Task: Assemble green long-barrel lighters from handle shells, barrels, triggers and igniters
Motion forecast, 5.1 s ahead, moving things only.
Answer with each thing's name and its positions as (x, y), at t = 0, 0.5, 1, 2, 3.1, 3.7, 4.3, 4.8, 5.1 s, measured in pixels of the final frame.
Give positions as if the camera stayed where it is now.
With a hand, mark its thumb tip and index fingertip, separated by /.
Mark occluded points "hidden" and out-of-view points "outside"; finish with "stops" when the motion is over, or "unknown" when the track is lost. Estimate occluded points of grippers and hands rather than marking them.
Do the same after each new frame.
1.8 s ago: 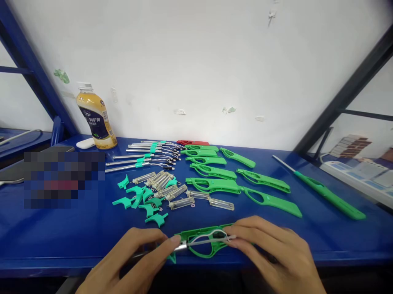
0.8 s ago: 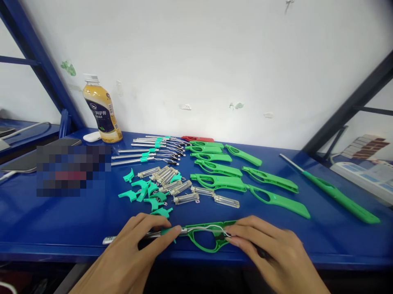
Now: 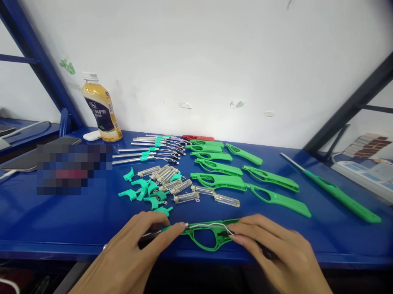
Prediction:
teal plastic trigger: (163, 211) (163, 211) (163, 211) (163, 211) (163, 211) (163, 211) (164, 212) (191, 230) (207, 235)
small dark-handled screwdriver: (268, 252) (266, 253) (262, 248) (260, 251) stops
left hand: (147, 241)/(181, 224) (149, 240)/(182, 227) (149, 240)/(184, 230) (157, 239)/(179, 219) (161, 238)/(179, 222) (157, 239)/(179, 240) (158, 212)/(162, 205) (162, 224)/(185, 219) (178, 235)/(203, 227)
right hand: (238, 236)/(227, 232) (236, 235)/(226, 233) (237, 233)/(226, 234) (236, 235)/(218, 225) (236, 233)/(221, 230) (235, 234)/(222, 230) (234, 233)/(221, 229) (232, 234)/(221, 232) (230, 232)/(221, 232)

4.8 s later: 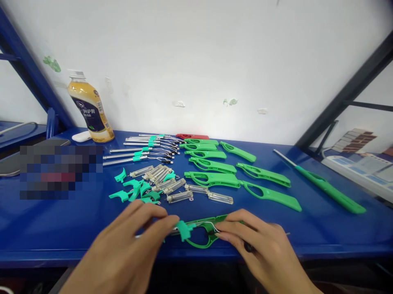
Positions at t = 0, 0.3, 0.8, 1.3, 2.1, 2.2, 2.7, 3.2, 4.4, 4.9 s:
metal barrel with teal collar and wires: (149, 236) (148, 238) (148, 236) (149, 234) (149, 233) (149, 233) (149, 230) (149, 230) (152, 223) (151, 225)
teal plastic trigger: (184, 229) (201, 234) (204, 232) stops
small dark-handled screwdriver: (249, 247) (249, 247) (251, 242) (249, 241) (253, 241) (254, 240) (248, 238) (249, 243) hidden (250, 257)
left hand: (154, 224)/(177, 219) (171, 235)/(196, 226) (179, 229)/(199, 227) (180, 228)/(198, 227) (185, 224)/(201, 224) (186, 223)/(202, 221) (180, 223)/(201, 224) (180, 221)/(200, 226) (177, 222)/(201, 223) (195, 231)/(202, 231)
right hand: (224, 231)/(214, 230) (223, 229)/(214, 230) (223, 233)/(217, 237) (226, 225)/(216, 229) (225, 229)/(221, 236) (224, 230)/(219, 230) stops

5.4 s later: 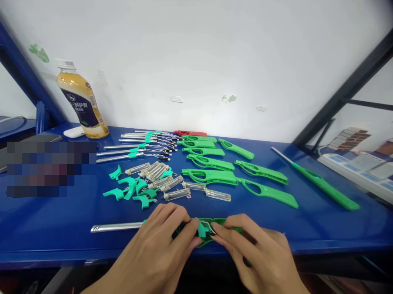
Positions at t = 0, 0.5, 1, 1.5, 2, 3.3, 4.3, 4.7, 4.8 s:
small dark-handled screwdriver: (247, 260) (246, 254) (247, 255) (245, 257) (242, 257) hidden (245, 239) stops
left hand: (192, 233)/(200, 230) (192, 232)/(201, 225) (190, 230)/(201, 226) (189, 228)/(201, 227) (190, 226)/(203, 222) (163, 221)/(180, 214) (153, 221)/(176, 224) (153, 223)/(178, 224) (157, 226)/(176, 230)
right hand: (225, 233)/(213, 232) (224, 228)/(215, 230) (222, 230)/(213, 230) (223, 231)/(212, 231) (223, 229)/(211, 227) (220, 219)/(206, 222) (212, 236)/(205, 214) (211, 237)/(204, 216) (211, 238)/(203, 217)

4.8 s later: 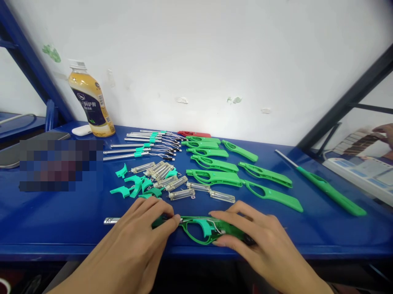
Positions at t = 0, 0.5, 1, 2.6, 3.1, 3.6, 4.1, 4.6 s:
small dark-handled screwdriver: (249, 240) (252, 240) (294, 224) hidden hidden hidden hidden (300, 222)
assembled green long-barrel lighter: (326, 189) (326, 189) (326, 189) (326, 189) (326, 188) (326, 188) (326, 188) (338, 189)
left hand: (163, 224)/(181, 229) (168, 222)/(181, 227) (154, 212)/(166, 200) (153, 197)/(158, 200) (155, 199)/(158, 200) (157, 200)/(161, 199) (159, 199)/(162, 202) (174, 193)/(179, 197)
right hand: (217, 238)/(208, 217) (221, 236)/(214, 213) (267, 209)/(257, 200) unknown

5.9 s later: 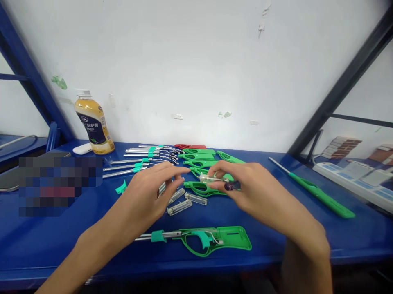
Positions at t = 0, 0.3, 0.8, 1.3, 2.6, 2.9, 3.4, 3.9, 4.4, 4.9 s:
clear plastic fuel tank: (212, 179) (202, 186) (203, 181) (202, 181) (195, 187) (199, 185) (237, 216) (231, 227) stops
small dark-handled screwdriver: (232, 186) (228, 198) (229, 195) (231, 196) (219, 198) (223, 197) (270, 232) (262, 248) stops
left hand: (183, 179)/(190, 178) (182, 168)/(181, 173) (187, 172)/(187, 181) (189, 177)/(189, 180) (189, 182)/(156, 197) (195, 181)/(164, 197) (210, 227)/(218, 233) (207, 223)/(215, 230) stops
right hand: (223, 184)/(210, 180) (200, 191)/(197, 188) (202, 186)/(203, 185) (203, 185)/(204, 184) (214, 188)/(205, 201) (225, 187)/(210, 198) (241, 219)/(227, 214) (239, 228)/(223, 219) (237, 229)/(223, 218) (233, 232)/(222, 219)

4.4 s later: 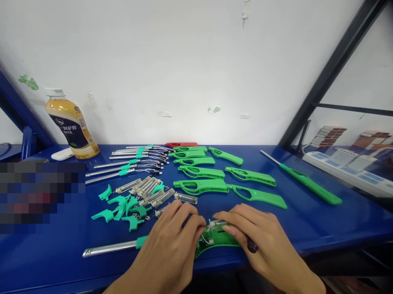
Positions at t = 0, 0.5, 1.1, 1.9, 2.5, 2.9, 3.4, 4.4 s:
clear plastic fuel tank: (220, 224) (219, 224) (218, 224) (218, 223) (221, 227) (220, 230) stops
small dark-handled screwdriver: (252, 245) (252, 245) (254, 247) (252, 248) (251, 245) (250, 248) (248, 254) (251, 250)
left hand: (196, 224)/(207, 230) (196, 222)/(207, 230) (197, 225)/(205, 230) (196, 227)/(206, 224) (192, 250)/(196, 228) (190, 249)/(198, 231) (192, 247)/(203, 230) (179, 246)/(195, 228)
right hand: (226, 227)/(212, 217) (223, 231)/(211, 218) (225, 230)/(212, 217) (225, 229)/(211, 215) (233, 230)/(214, 227) (233, 229)/(213, 227) (241, 237)/(214, 232) (231, 231)/(213, 222)

